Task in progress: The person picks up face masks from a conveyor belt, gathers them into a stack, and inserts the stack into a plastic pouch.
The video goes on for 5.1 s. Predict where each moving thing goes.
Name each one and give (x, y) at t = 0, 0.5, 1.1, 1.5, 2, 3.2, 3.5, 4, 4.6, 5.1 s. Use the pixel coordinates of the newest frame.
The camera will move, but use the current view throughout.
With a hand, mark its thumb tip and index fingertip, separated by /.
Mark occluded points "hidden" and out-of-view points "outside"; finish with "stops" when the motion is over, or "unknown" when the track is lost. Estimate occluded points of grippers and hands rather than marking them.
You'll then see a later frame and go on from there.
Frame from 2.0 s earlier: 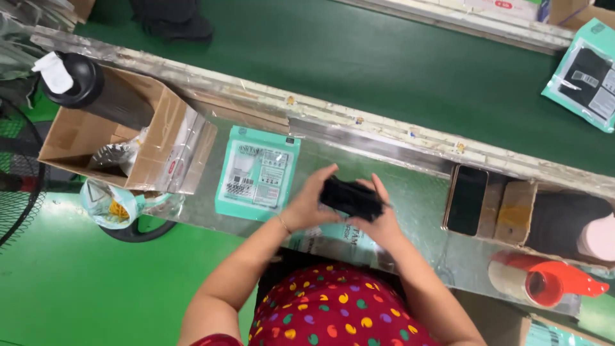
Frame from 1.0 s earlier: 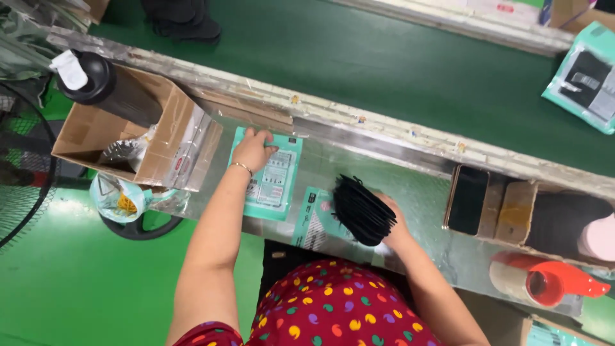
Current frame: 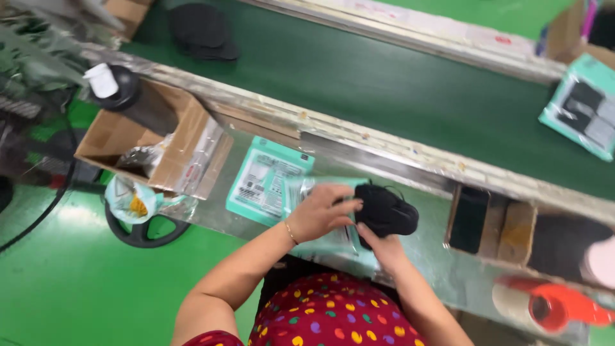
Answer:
stack of black face masks: (385, 211) (338, 229) (328, 255) (337, 247) (508, 124) stops
stack of black face masks: (202, 31) (202, 31) (202, 31) (202, 31) (202, 31) (367, 210) (372, 220) (373, 219) (390, 207) (354, 216)
teal plastic mask pouch: (322, 216) (311, 240) (332, 252) (338, 245) (510, 116) stops
teal plastic mask pouch: (267, 183) (267, 183) (267, 183) (267, 183) (267, 183) (267, 183) (267, 183) (278, 177) (325, 191) (327, 226)
left hand: (347, 221)/(356, 207) (345, 207)/(343, 207) (361, 230)/(356, 224) (354, 224)/(352, 220) (308, 86)/(286, 55) (351, 242)/(354, 187) (324, 197)/(336, 180) (295, 160)/(287, 157) (345, 222)/(354, 212) (343, 198)/(338, 201)
right hand: (360, 228)/(361, 216) (356, 242)/(351, 233) (362, 235)/(366, 219) (366, 233)/(368, 230) (402, 218)/(406, 212) (364, 223)/(376, 201) (370, 232)/(371, 214) (377, 224)/(378, 213) (360, 227)/(361, 216) (358, 236)/(352, 227)

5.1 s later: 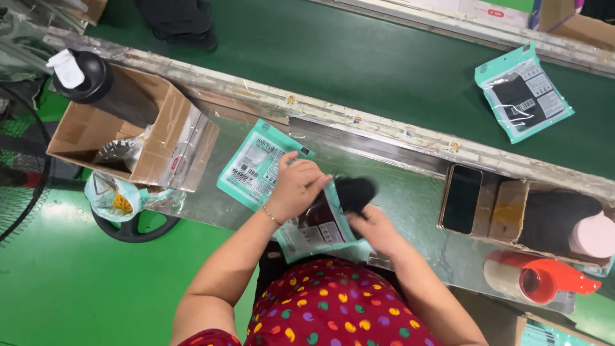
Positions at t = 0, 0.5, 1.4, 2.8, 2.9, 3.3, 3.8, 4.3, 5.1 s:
stack of black face masks: (341, 201) (326, 224) (332, 217) (598, 132) stops
stack of black face masks: (178, 21) (178, 21) (178, 21) (265, 27) (293, 51) (389, 193) (353, 193) (362, 210) (380, 183)
teal plastic mask pouch: (312, 219) (326, 220) (331, 215) (594, 119) stops
teal plastic mask pouch: (258, 165) (258, 165) (258, 165) (258, 165) (258, 165) (258, 165) (258, 165) (277, 164) (335, 160)
left hand: (329, 182)/(325, 185) (344, 195)/(338, 191) (337, 192)/(330, 188) (278, 63)/(281, 59) (299, 85)/(305, 78) (348, 208)/(357, 164) (332, 189)/(339, 166) (282, 144)/(273, 137) (344, 202)/(352, 192)
right hand: (347, 218)/(341, 210) (355, 211)/(358, 183) (351, 210)/(358, 209) (367, 191)/(369, 183) (367, 188)/(370, 178) (375, 203)/(379, 186) (350, 217)/(356, 190) (363, 221)/(361, 206) (353, 203)/(353, 193)

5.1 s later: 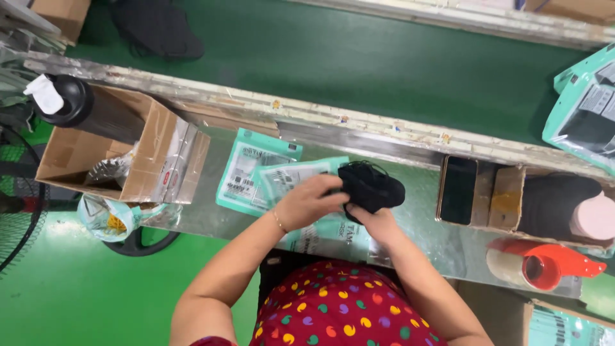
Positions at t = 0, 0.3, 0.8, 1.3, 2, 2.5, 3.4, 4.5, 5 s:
stack of black face masks: (371, 188) (350, 205) (330, 226) (335, 225) (333, 213) (405, 136) hidden hidden hidden
stack of black face masks: (157, 29) (157, 29) (157, 29) (157, 29) (157, 29) (157, 29) (157, 29) (344, 212) (343, 206)
teal plastic mask pouch: (303, 183) (315, 209) (323, 217) (332, 220) (330, 211) (416, 137) hidden hidden hidden
left hand: (336, 210)/(343, 200) (329, 189)/(328, 188) (338, 191)/(339, 186) (344, 200)/(340, 196) (331, 189)/(329, 189) (307, 169)/(296, 145) (297, 122)/(291, 99) (332, 215)/(338, 185) (329, 218)/(331, 175)
right hand: (348, 208)/(348, 197) (342, 220)/(339, 208) (335, 222)/(339, 217) (349, 202)/(350, 196) (352, 207)/(356, 198) (443, 169)/(438, 176) (355, 199)/(355, 193) (357, 209)/(361, 188) (352, 220)/(363, 191)

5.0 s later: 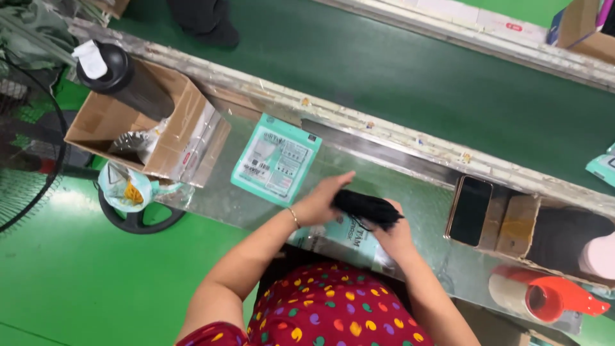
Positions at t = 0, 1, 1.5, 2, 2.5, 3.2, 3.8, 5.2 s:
stack of black face masks: (367, 208) (381, 213) (387, 200) (347, 212) (334, 233) (345, 229) hidden hidden
stack of black face masks: (204, 21) (204, 21) (204, 21) (204, 21) (204, 21) (204, 21) (204, 21) (272, 24)
teal plastic mask pouch: (276, 160) (296, 168) (321, 193) (322, 227) (336, 227) (351, 228) hidden hidden
teal plastic mask pouch: hidden hidden (301, 164) (301, 164) (301, 164) (301, 164) (294, 167) (277, 171)
left hand: (343, 220)/(352, 178) (322, 177)/(328, 174) (348, 216)/(359, 209) (342, 188)/(340, 189) (356, 205)/(349, 193) (355, 204)/(350, 200) (326, 204)/(325, 179) (294, 66)/(273, 32)
right hand: (362, 226)/(378, 200) (366, 227)/(370, 200) (360, 217)/(361, 203) (356, 230)/(352, 218) (359, 225)/(363, 215) (382, 226)/(382, 225) (419, 197)/(416, 190) (378, 205)/(379, 200)

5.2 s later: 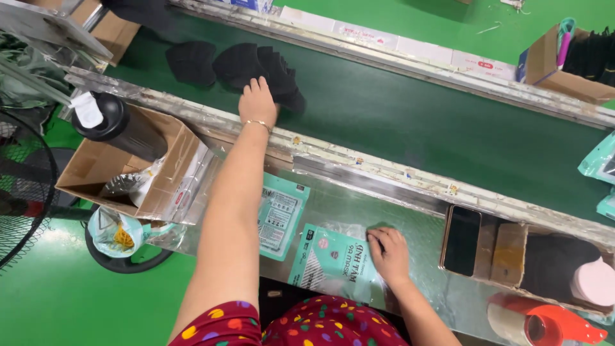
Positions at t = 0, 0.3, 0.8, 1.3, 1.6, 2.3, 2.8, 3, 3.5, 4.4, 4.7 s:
stack of black face masks: (258, 72) (282, 98) (356, 244) (384, 246) (391, 240) (364, 262) (365, 266) (377, 243) (370, 249) (346, 265) (336, 300)
teal plastic mask pouch: (278, 215) (278, 215) (278, 215) (278, 215) (278, 215) (278, 215) (278, 215) (264, 222) (284, 232) (299, 296) (332, 298)
left hand: (281, 106)/(260, 75) (283, 121)/(285, 119) (338, 255)/(344, 220) (339, 268)/(345, 221) (331, 248)/(339, 233) (338, 303)/(349, 234) (320, 241)/(334, 220) (283, 189)/(280, 181) (311, 224)/(318, 217) (333, 238)/(328, 239) (358, 268)/(356, 268)
right hand: (370, 238)/(370, 232) (371, 234)/(374, 225) (360, 260)/(371, 231) (378, 260)/(383, 246) (402, 249)/(409, 231) (353, 274)/(383, 236) (359, 263)/(362, 237) (368, 255)/(368, 244) (359, 260)/(359, 247) (349, 272)/(349, 262) (337, 288)/(329, 273)

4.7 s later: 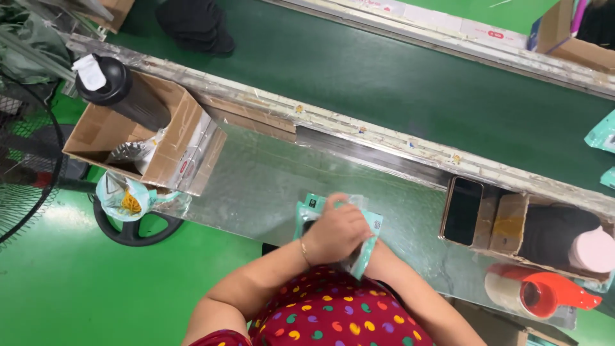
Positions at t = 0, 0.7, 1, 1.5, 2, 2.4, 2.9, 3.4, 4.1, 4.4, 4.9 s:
stack of black face masks: (344, 253) (356, 241) (358, 240) (347, 234) (440, 190) hidden hidden hidden hidden hidden hidden
teal plastic mask pouch: (344, 238) (350, 242) (351, 244) (344, 238) (476, 201) hidden hidden hidden hidden hidden hidden
bundle of empty teal pouches: hidden hidden hidden hidden outside outside outside outside (365, 185) (272, 159) (241, 154)
left hand: (365, 229)/(362, 229) (365, 228)/(364, 224) (362, 227)/(363, 225) (358, 228)/(354, 220) (370, 201)/(373, 183) (417, 230)/(425, 216) (415, 221)/(422, 203) (407, 217)/(417, 198) (337, 208)/(339, 191) (247, 161)/(250, 149) (235, 138)/(218, 110)
right hand: (342, 252)/(335, 238) (369, 229)/(368, 224) (372, 230)/(370, 226) (369, 237)/(375, 232) (490, 230)/(489, 233) outside outside outside (336, 239)/(339, 220) (337, 242)/(336, 237) (358, 241)/(354, 234)

